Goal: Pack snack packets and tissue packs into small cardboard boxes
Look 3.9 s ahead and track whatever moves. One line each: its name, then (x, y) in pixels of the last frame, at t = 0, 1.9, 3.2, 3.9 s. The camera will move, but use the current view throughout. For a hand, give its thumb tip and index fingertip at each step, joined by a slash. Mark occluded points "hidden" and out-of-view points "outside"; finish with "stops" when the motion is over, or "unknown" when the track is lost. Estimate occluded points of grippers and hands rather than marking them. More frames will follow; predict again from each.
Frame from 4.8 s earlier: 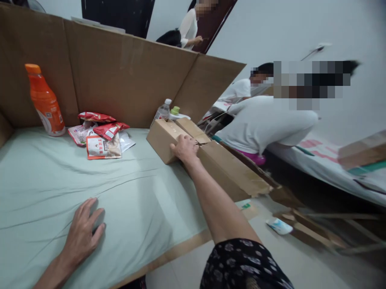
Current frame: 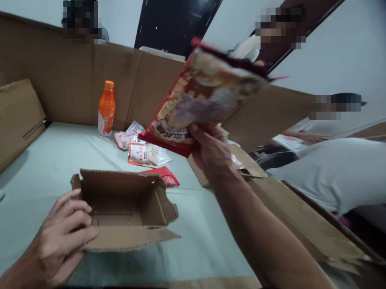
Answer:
small cardboard box with clear tape: (124, 210) (126, 215) (121, 210) (117, 217)
large red and yellow snack bag: (202, 98) (116, 237) (116, 237) hidden
orange and white snack packet: (148, 154) (159, 179) (109, 210) (109, 210)
left hand: (82, 235)/(100, 241) (85, 244)/(90, 250) (67, 245)/(64, 215) (82, 227)/(81, 200)
right hand: (183, 126)/(178, 124) (171, 172)/(174, 173) (173, 202)/(163, 195) (163, 247)/(148, 205)

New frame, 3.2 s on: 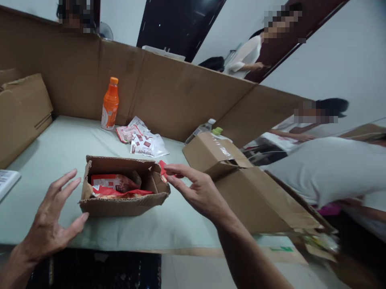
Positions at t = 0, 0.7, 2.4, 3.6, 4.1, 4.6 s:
small cardboard box with clear tape: (124, 189) (120, 190) (167, 235) (234, 194) stops
red snack packet: (162, 167) (162, 167) (162, 167) (156, 174) (153, 162) (153, 162)
left hand: (83, 206)/(83, 179) (94, 194)/(94, 172) (145, 237)/(162, 215) (106, 209)/(115, 200) unknown
right hand: (168, 176)/(160, 172) (159, 205)/(148, 180) (205, 288)/(188, 236) (156, 180)/(153, 168) (143, 188)/(142, 181) (164, 179)/(159, 173)

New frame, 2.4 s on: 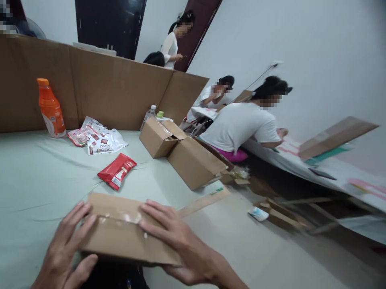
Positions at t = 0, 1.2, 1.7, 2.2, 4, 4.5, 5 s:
small cardboard box with clear tape: (130, 230) (177, 167) stops
small plain cardboard box: outside outside outside hidden (69, 200) stops
red snack packet: (117, 171) (117, 173) (113, 162) stops
white Super Meal pouch: (106, 143) (106, 143) (106, 143) (106, 143) (106, 143) (104, 146) (101, 112)
left hand: (97, 246)/(106, 216) (60, 233)/(69, 218) unknown
right hand: (160, 263)/(138, 224) (120, 179)/(114, 168) (109, 191)/(107, 185) (121, 176)/(118, 172) (114, 150)/(111, 144) (101, 141)/(102, 138) (105, 122)/(107, 119)

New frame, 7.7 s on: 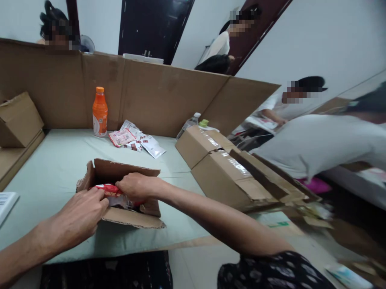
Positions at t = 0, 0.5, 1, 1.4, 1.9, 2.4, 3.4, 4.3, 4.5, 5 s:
small plain cardboard box: (124, 194) (120, 197) (127, 203) (127, 199) (126, 201) (122, 197) (122, 196) (124, 195) (123, 199) (121, 190)
red snack packet: (109, 190) (121, 201) (121, 201) (121, 201) (121, 201) (121, 201) (121, 201) (121, 201) hidden hidden
white Super Meal pouch: (152, 146) (152, 146) (159, 146) (168, 145) (115, 193) (109, 183) (109, 185) (118, 185) (118, 185) hidden
left hand: (91, 213)/(102, 216) (90, 216)/(103, 217) (91, 223)/(105, 221) (95, 217)/(103, 218) (97, 220)/(103, 220) (96, 217)/(104, 216) (94, 216)/(103, 217) (89, 203)/(88, 179) (93, 195)/(91, 176) (94, 191)/(107, 180)
right hand: (126, 195)/(124, 194) (150, 147)/(142, 147) unknown

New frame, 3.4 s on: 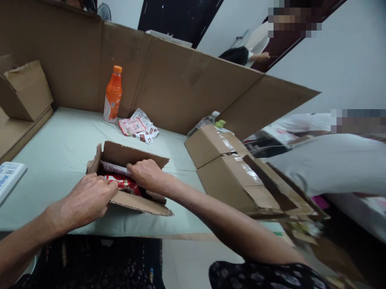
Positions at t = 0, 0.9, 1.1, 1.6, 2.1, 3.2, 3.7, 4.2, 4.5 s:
small plain cardboard box: (130, 181) (133, 180) (133, 183) (130, 174) (144, 175) (193, 140) stops
small cardboard box with barcode flap: (25, 91) (25, 91) (25, 91) (25, 91) (25, 91) (25, 91) (20, 95) (55, 114) (118, 176)
white Super Meal pouch: (116, 169) (128, 169) (128, 169) hidden hidden hidden hidden hidden hidden
left hand: (100, 195)/(108, 197) (97, 182)/(99, 159) (101, 176)/(101, 157) (102, 171)/(116, 163) (112, 173)/(118, 158) (111, 190)/(114, 176) (6, 89)/outside (44, 118)/(10, 94) (88, 185)/(85, 145)
right hand: (134, 172)/(132, 174) (170, 166)/(162, 160) (162, 180)/(151, 163) (146, 199)/(139, 178) (163, 193)/(156, 174) (126, 222)/(118, 206) unknown

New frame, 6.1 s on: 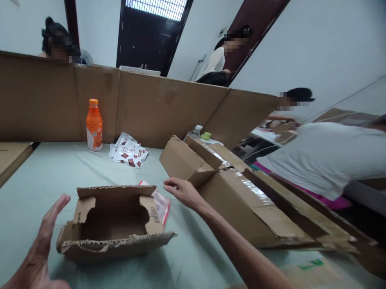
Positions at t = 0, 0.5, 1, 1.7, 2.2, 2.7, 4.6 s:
small cardboard box with barcode flap: (115, 223) (116, 221) (117, 218) (117, 230) (122, 224) hidden (126, 236)
pink and white snack packet: (159, 204) (159, 204) (159, 204) (159, 204) (159, 204) (170, 199) (116, 236)
white Super Meal pouch: (131, 155) (130, 153) (133, 151) (104, 231) (112, 241) (120, 248) (120, 248)
white Super Meal pouch: hidden hidden hidden (138, 158) (138, 158) (138, 158) (202, 135)
right hand: (164, 186)/(162, 185) (133, 154)/(135, 150) (138, 147)/(138, 155) (135, 220)/(130, 236) (159, 188)/(148, 183) (165, 201)/(169, 199) (187, 176)/(190, 174)

